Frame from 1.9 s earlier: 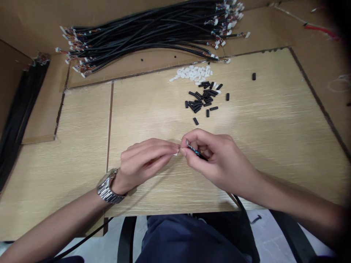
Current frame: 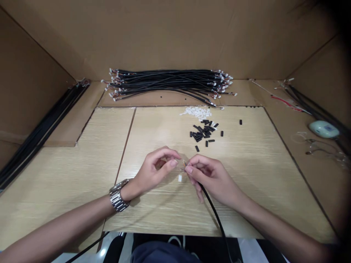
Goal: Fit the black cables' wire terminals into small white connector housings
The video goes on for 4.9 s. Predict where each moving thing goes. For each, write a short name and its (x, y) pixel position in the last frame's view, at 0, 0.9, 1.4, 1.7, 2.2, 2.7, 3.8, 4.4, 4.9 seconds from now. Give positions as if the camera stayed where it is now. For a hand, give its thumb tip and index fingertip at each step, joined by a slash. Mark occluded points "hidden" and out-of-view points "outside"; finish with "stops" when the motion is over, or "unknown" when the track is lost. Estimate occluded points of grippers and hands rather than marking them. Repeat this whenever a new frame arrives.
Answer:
black cable with wire terminals: (213, 207) (213, 213) (214, 214) (219, 217) (222, 222) (221, 222) (219, 220) (212, 212) (213, 215)
left hand: (178, 164)/(180, 160) (182, 167)/(181, 167) (177, 164)/(179, 163) (181, 173)/(182, 172) (184, 174)/(185, 182) (185, 179)/(188, 185) (187, 181)/(185, 191) (184, 178)/(185, 182) (185, 173)/(184, 170)
right hand: (183, 172)/(189, 175) (187, 168)/(188, 168) (185, 173)/(186, 173) (187, 173)/(186, 172) (189, 178)/(190, 177) (190, 180)/(192, 178) (189, 182)/(186, 181) (186, 170)/(187, 172) (184, 175)/(188, 178)

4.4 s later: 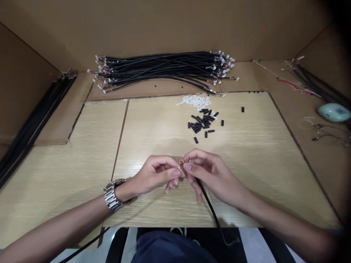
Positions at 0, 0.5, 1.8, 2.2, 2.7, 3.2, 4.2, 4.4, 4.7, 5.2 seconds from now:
black cable with wire terminals: (211, 208) (213, 210) (211, 210) (210, 210) (210, 211) (209, 211) (213, 215) (213, 217) stops
left hand: (181, 172)/(183, 177) (182, 167)/(181, 164) (181, 167)/(182, 165) (180, 167)/(182, 164) (181, 167)/(182, 164) (182, 166)/(181, 165) (180, 164)/(179, 174) (180, 168)/(176, 178) (180, 166)/(174, 175) (180, 175)/(176, 182)
right hand: (183, 164)/(184, 166) (181, 169)/(185, 172) (183, 168)/(186, 168) (184, 167)/(185, 167) (184, 165)/(185, 165) (183, 166)/(185, 165) (183, 171)/(182, 170) (182, 177)/(180, 174) (182, 177)/(180, 177) (183, 179)/(182, 180)

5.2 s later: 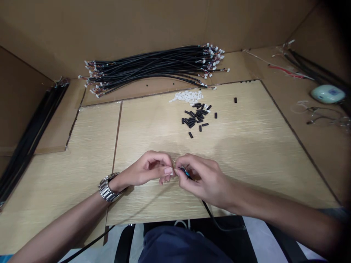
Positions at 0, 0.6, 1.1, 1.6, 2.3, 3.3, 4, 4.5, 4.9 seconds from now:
black cable with wire terminals: (208, 209) (207, 212) (206, 211) (207, 209) (207, 206) (208, 207) (209, 206) (205, 202) (202, 201)
right hand: (177, 174)/(176, 174) (179, 178)/(177, 178) (178, 174)/(178, 177) (181, 173)/(175, 173) (180, 172)/(176, 169) (180, 170)/(177, 170) (185, 170)/(176, 167) (178, 163)/(177, 161) (173, 161)/(179, 164)

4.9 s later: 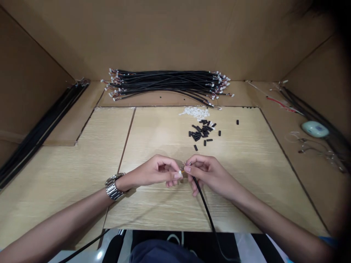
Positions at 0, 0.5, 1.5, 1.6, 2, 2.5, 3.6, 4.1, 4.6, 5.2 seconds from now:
small white connector housing: (180, 174) (179, 169) (177, 156) (177, 156) (177, 160) (177, 162) (178, 172) (179, 173) (179, 173) (179, 168)
left hand: (181, 178)/(180, 180) (179, 167)/(181, 169) (180, 163)/(173, 167) (180, 164)/(174, 168) (180, 169)/(177, 171) (180, 164)/(176, 172) (179, 175)/(181, 182) (179, 175)/(182, 183) (180, 175)/(183, 183) (181, 170)/(183, 176)
right hand: (183, 169)/(186, 172) (183, 167)/(185, 170) (188, 163)/(193, 150) (188, 163)/(192, 151) (184, 167)/(180, 166) (183, 171)/(181, 171) (186, 174)/(185, 174) (186, 174)/(185, 174) (187, 174)/(183, 174) (186, 170)/(183, 156)

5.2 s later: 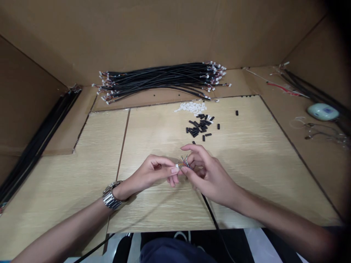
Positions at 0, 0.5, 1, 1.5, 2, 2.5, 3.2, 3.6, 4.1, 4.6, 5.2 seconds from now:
black cable with wire terminals: (211, 212) (207, 210) (209, 212) (209, 216) (210, 216) (213, 219) (213, 219) (212, 218) (205, 211) stops
small white connector housing: (177, 167) (175, 167) (175, 160) (176, 166) (176, 169) (177, 169) (177, 170) (179, 169) (173, 167) (173, 172) (172, 171)
left hand: (178, 170)/(181, 176) (176, 167)/(179, 163) (177, 170)/(175, 170) (177, 166)/(177, 169) (176, 169)/(175, 176) (177, 168)/(176, 175) (177, 169)/(177, 177) (179, 170)/(178, 177) (176, 166)/(173, 173) (176, 168)/(178, 163) (176, 164)/(177, 159)
right hand: (184, 170)/(180, 155) (182, 170)/(177, 157) (184, 169)/(175, 167) (181, 172)/(176, 172) (187, 173)/(181, 173) (186, 173)/(181, 173) (185, 174)/(180, 172) (186, 173)/(179, 171) (180, 168)/(181, 164) (178, 168)/(181, 168) (177, 167)/(182, 165)

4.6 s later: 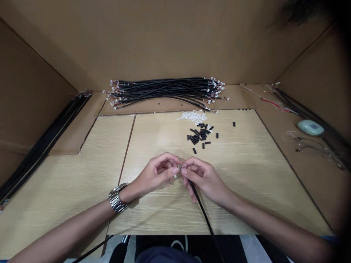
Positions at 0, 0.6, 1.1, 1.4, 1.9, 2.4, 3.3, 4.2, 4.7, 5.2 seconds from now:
black cable with wire terminals: (203, 211) (204, 212) (206, 217) (207, 218) (210, 222) (210, 219) (210, 221) stops
small white connector housing: (175, 175) (175, 174) (176, 176) hidden hidden hidden hidden hidden hidden (179, 183)
left hand: (179, 171)/(180, 167) (179, 167)/(180, 163) (179, 171)/(181, 169) (179, 172)/(180, 169) (179, 171)/(181, 170) (178, 176)/(182, 177) (177, 173)/(180, 172) (178, 177)/(179, 177) (176, 174)/(179, 171) (180, 183)/(180, 190)
right hand: (180, 171)/(183, 172) (180, 171)/(184, 169) (180, 174)/(181, 173) (181, 173)/(183, 173) (185, 174)/(184, 173) (185, 175)/(184, 175) (185, 175)/(183, 175) (185, 174)/(182, 174) (186, 174)/(182, 174) (190, 185)/(184, 184)

